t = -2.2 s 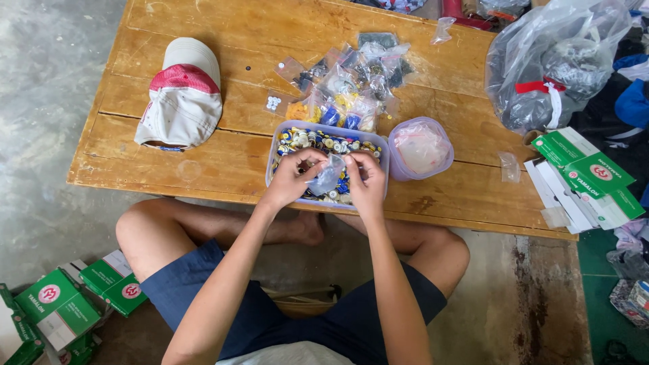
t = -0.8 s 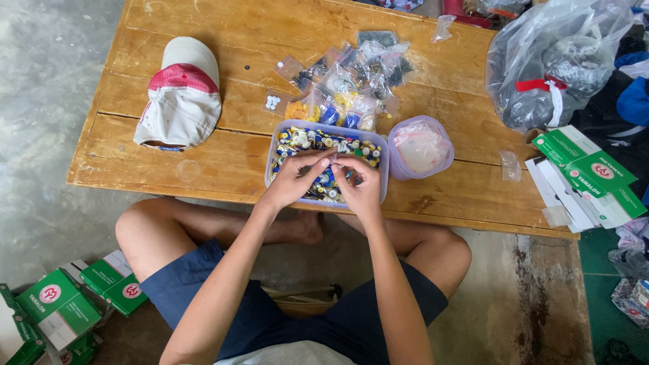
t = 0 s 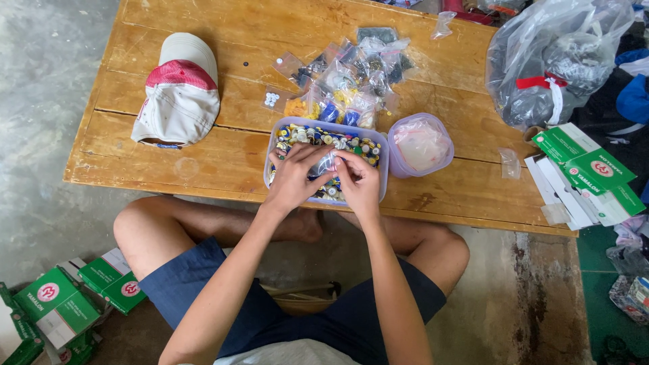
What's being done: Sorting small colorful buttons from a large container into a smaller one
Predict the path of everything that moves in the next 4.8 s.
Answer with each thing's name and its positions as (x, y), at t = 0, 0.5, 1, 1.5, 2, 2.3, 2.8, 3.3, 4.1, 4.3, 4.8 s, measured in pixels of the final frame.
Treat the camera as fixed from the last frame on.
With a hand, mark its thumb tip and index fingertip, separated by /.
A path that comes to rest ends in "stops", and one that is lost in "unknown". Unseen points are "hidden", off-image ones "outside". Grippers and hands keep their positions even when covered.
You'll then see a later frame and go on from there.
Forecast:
small clear zip bag: (323, 164) (305, 150) (308, 149) (316, 156) (316, 156) (317, 157) (312, 157) (313, 159) (313, 166) (310, 163) (310, 156)
left hand: (333, 174)/(333, 149) (314, 151)/(312, 140) (316, 146)/(317, 136) (330, 160)/(318, 139) (332, 163)/(320, 141) (332, 163)/(321, 142) (319, 166)/(319, 145) (322, 167)/(327, 149) (325, 164)/(332, 157) (328, 165)/(331, 158) (324, 156)/(328, 147)

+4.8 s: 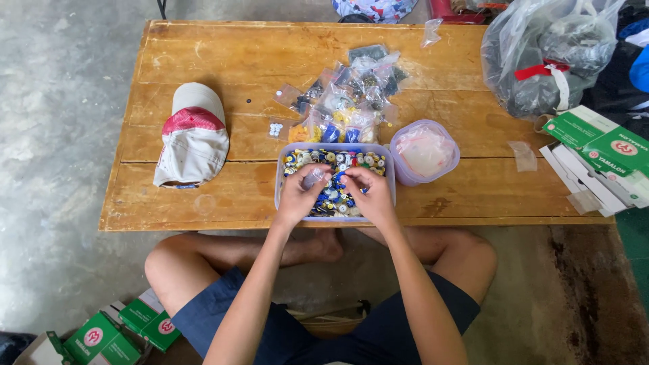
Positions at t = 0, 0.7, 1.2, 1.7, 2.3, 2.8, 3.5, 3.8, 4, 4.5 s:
left hand: (328, 177)/(331, 168) (335, 192)/(331, 174) (337, 180)/(339, 174) (334, 176)/(329, 163) (322, 167)/(325, 159) (319, 167)/(327, 162) (321, 169)/(323, 161) (319, 167)/(328, 168) (331, 173)/(324, 162) (341, 191)/(330, 159)
right hand: (343, 179)/(342, 174) (340, 182)/(331, 177) (346, 182)/(336, 178) (353, 179)/(355, 174) (345, 187)/(355, 171) (356, 179)/(352, 173) (352, 189)/(349, 182) (352, 181)/(349, 179) (347, 190)/(345, 185) (355, 176)/(353, 171)

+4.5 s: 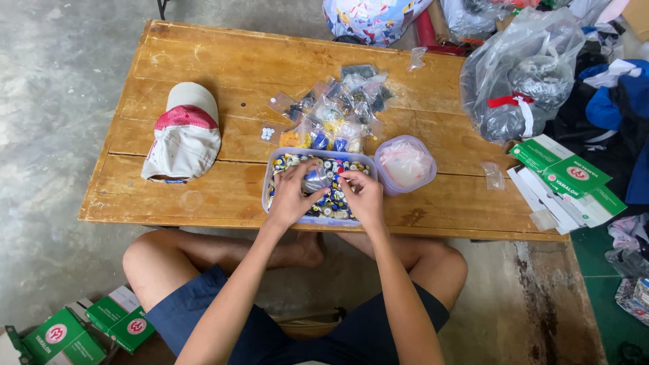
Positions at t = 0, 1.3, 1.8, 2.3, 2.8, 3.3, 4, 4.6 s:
small clear zip bag: (315, 178) (304, 172) (309, 172) (320, 189) (299, 166) (299, 166) (312, 180) (316, 181)
left hand: (327, 192)/(319, 163) (310, 170)/(305, 163) (312, 175)/(307, 175) (331, 202)/(322, 184) (312, 173)/(288, 149) (300, 168)/(298, 155) (324, 187)/(316, 167) (323, 193)/(317, 168)
right hand: (340, 180)/(339, 176) (329, 193)/(327, 181) (330, 191)/(327, 187) (334, 181)/(331, 175) (328, 201)/(319, 202) (327, 193)/(327, 180) (337, 178)/(332, 172) (339, 176)/(333, 172)

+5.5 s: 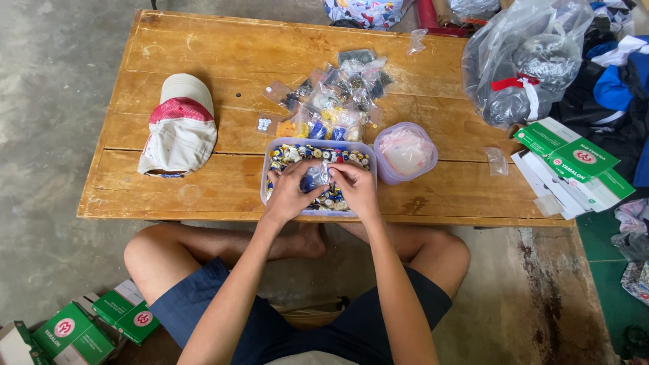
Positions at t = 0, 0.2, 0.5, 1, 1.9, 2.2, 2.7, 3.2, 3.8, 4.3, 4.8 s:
small clear zip bag: (316, 176) (315, 177) (316, 175) (298, 159) (304, 163) (304, 162) (309, 164) (311, 167) (311, 170) (313, 174) (316, 176)
left hand: (324, 189)/(321, 164) (323, 188)/(321, 164) (324, 184)/(320, 162) (288, 159)/(301, 158) (308, 166)/(306, 153) (306, 161)/(306, 154) (309, 165)/(314, 160) (310, 166)/(315, 160) (316, 170)/(313, 158) (321, 182)/(317, 162) (323, 187)/(323, 163)

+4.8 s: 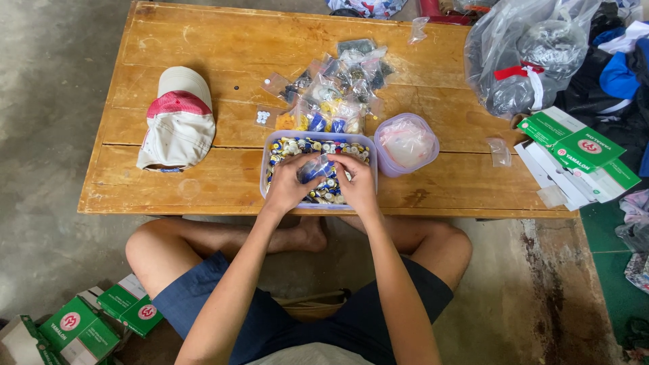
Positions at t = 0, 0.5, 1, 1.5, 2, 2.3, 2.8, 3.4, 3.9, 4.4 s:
small clear zip bag: (315, 168) (313, 166) (303, 154) (310, 162) (315, 169) (314, 169) (306, 158) (312, 166) stops
left hand: (323, 179)/(323, 155) (321, 171)/(318, 153) (301, 153)/(308, 150) (315, 161)/(313, 152) (323, 181)/(322, 154) (321, 181)/(322, 153) (313, 162)/(307, 145) (316, 172)/(316, 156) stops
right hand: (338, 165)/(327, 153) (343, 161)/(337, 155) (328, 175)/(332, 170) (337, 161)/(337, 158) (335, 162)/(334, 155) (329, 166)/(329, 158) (343, 165)/(336, 157) (331, 174)/(333, 169) (326, 175)/(330, 169) (329, 175)/(327, 170)

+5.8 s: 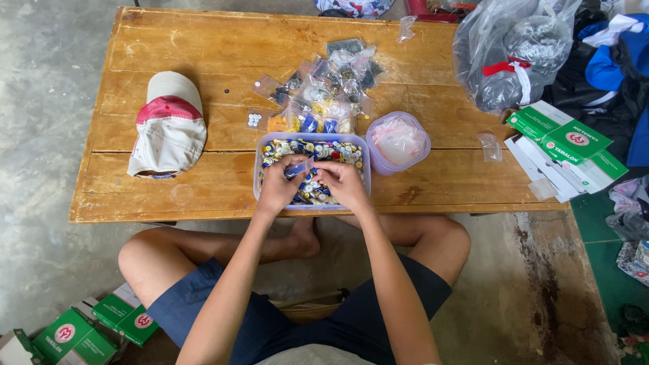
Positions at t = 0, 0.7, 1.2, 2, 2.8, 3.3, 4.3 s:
blue button: hidden hidden hidden (319, 160) (309, 171) hidden hidden
left hand: (307, 171)/(308, 158) (306, 174)/(311, 161) (304, 177)/(313, 159) (319, 172)/(310, 154) (314, 179)/(310, 166) (303, 157)/(297, 156) (304, 181)/(306, 169)
right hand: (320, 172)/(312, 163) (316, 175)/(312, 164) (317, 173)/(314, 165) (324, 163)/(321, 157) (315, 172)/(310, 163) (336, 168)/(323, 158) (318, 182)/(310, 177)

